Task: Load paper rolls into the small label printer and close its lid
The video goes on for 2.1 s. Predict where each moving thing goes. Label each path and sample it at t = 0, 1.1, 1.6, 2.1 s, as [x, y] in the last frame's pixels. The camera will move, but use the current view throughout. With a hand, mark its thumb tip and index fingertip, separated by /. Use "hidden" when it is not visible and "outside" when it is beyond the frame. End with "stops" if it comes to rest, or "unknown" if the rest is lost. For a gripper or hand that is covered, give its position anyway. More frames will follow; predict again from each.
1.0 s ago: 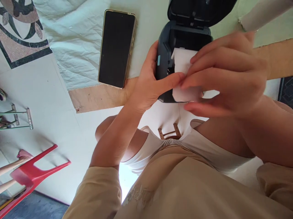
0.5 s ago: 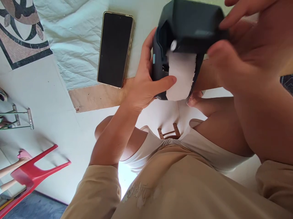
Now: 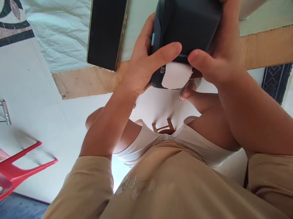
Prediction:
dark label printer: [183, 37] hidden [176, 52] [181, 48]
white paper roll: [177, 74] hidden [174, 67] [178, 73]

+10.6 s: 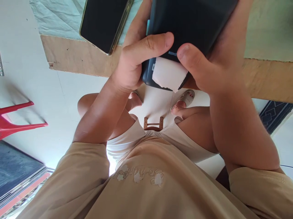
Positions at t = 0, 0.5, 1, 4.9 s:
dark label printer: [183, 30] [180, 37] [183, 33] [188, 46]
white paper roll with torn end: [169, 74] [169, 77] [168, 71] [274, 46]
left hand: [169, 34]/[190, 8] [158, 25]/[184, 3] [139, 2]/outside [175, 18]/[196, 29]

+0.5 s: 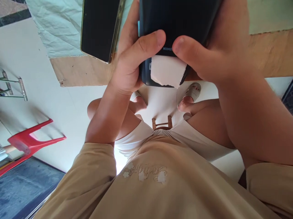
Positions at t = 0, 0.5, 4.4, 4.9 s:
dark label printer: [174, 30] [176, 25] [183, 36] [181, 36]
white paper roll with torn end: [168, 71] [171, 70] [271, 4] [271, 4]
left hand: [150, 23]/outside [128, 7]/outside [165, 12]/[189, 17] [163, 10]/[195, 15]

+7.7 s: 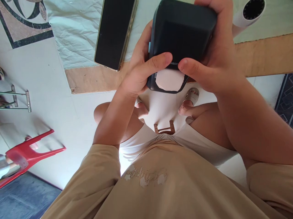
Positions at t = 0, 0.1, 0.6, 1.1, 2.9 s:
left hand: [165, 50]/[177, 25] [166, 50]/[178, 26] [169, 51]/[174, 27] [173, 52]/[177, 33] [162, 39]/[182, 28]

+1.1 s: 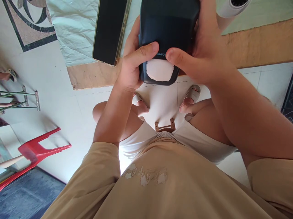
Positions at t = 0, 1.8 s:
left hand: [158, 42]/[162, 23] [147, 29]/[165, 18]

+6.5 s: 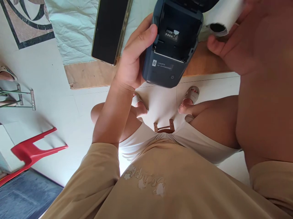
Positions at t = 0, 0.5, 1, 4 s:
white paper roll with torn end: [224, 15] [234, 15] [197, 18] [164, 69]
left hand: [157, 24]/[180, 23] [156, 25]/[179, 23] [156, 26]/[176, 27] [154, 41]/outside
right hand: outside outside [192, 39]/outside [186, 39]/outside

